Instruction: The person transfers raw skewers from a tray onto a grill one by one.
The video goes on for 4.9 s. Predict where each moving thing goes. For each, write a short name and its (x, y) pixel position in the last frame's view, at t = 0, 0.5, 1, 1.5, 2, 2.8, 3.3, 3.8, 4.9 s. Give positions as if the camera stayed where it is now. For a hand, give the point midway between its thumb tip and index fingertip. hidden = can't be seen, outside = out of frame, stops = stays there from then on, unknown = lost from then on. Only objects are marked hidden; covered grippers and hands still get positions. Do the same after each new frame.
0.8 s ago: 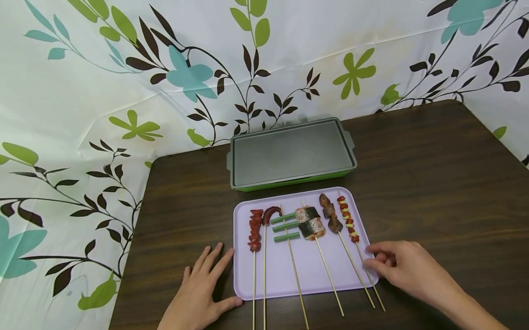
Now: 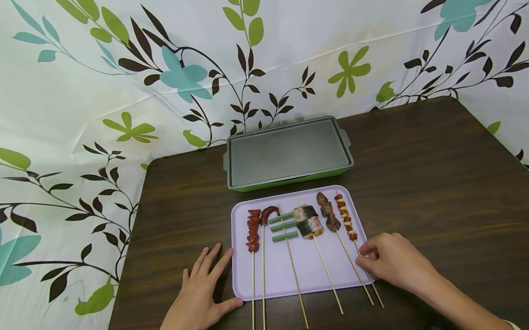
red and yellow vegetable skewer: (347, 222) (347, 221) (350, 224) (348, 217) (351, 174) (339, 144) stops
right hand: (358, 264) (361, 264) (365, 267) (370, 265) (368, 214) (352, 174) (349, 168) (348, 167) (356, 172)

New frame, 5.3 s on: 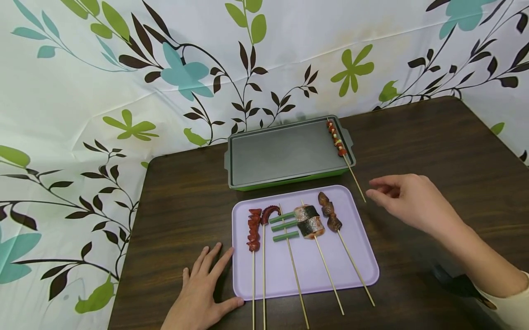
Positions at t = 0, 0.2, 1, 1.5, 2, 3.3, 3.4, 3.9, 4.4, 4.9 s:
brown meat skewer: (331, 216) (331, 216) (331, 216) (331, 216) (331, 216) (336, 214) (335, 213) (333, 195) (332, 158) (326, 144)
right hand: (371, 192) (375, 208) (357, 258) (350, 266) (349, 268) (354, 268) (354, 267) (354, 248) (350, 205) (339, 184)

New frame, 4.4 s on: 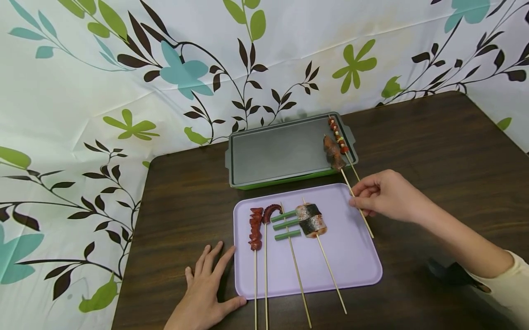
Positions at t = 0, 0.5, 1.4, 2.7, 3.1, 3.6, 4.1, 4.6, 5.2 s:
brown meat skewer: (334, 157) (328, 143) (328, 139) stops
right hand: (352, 204) (341, 183) (341, 177) (344, 177) (346, 179) (357, 195) (360, 237) (339, 269) (330, 276)

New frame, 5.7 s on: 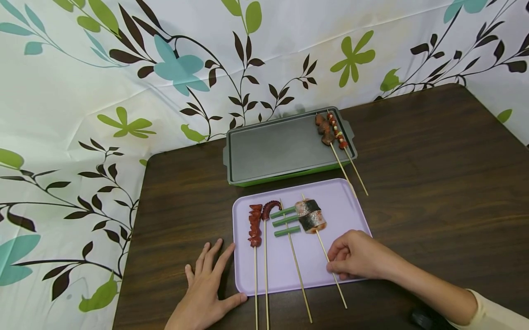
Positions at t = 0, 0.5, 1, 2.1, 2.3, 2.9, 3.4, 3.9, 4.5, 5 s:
seaweed-wrapped fish skewer: (311, 216) (312, 215) (314, 216) (321, 215) (321, 211) (316, 173) (313, 148) (310, 139) stops
right hand: (328, 273) (332, 270) (339, 269) (348, 270) (349, 267) (341, 223) (329, 189) (322, 175) stops

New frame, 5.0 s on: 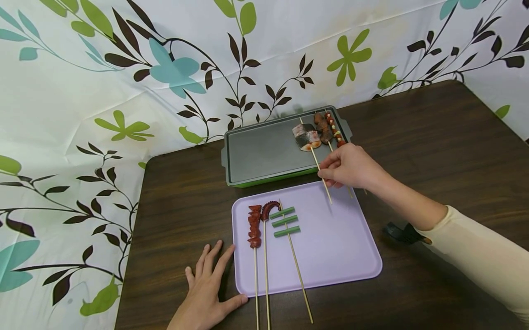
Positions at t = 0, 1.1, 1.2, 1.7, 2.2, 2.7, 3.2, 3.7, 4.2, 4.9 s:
green bean skewer: (285, 221) (285, 221) (285, 221) (285, 221) (285, 221) (285, 221) (286, 221) (288, 220) (293, 219) (284, 191)
right hand: (321, 174) (326, 197) (326, 201) (319, 238) (307, 267) (297, 277) (299, 277) (310, 273) (317, 273) (306, 246)

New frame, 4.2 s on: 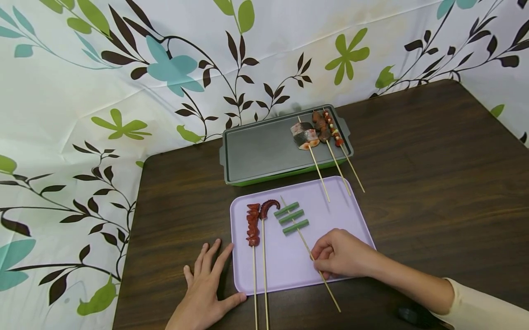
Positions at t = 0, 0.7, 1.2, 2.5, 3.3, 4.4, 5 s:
green bean skewer: (291, 217) (282, 189) (280, 166) (281, 140) stops
right hand: (315, 271) (304, 244) (294, 212) (286, 173) (289, 171) (291, 191) (291, 234)

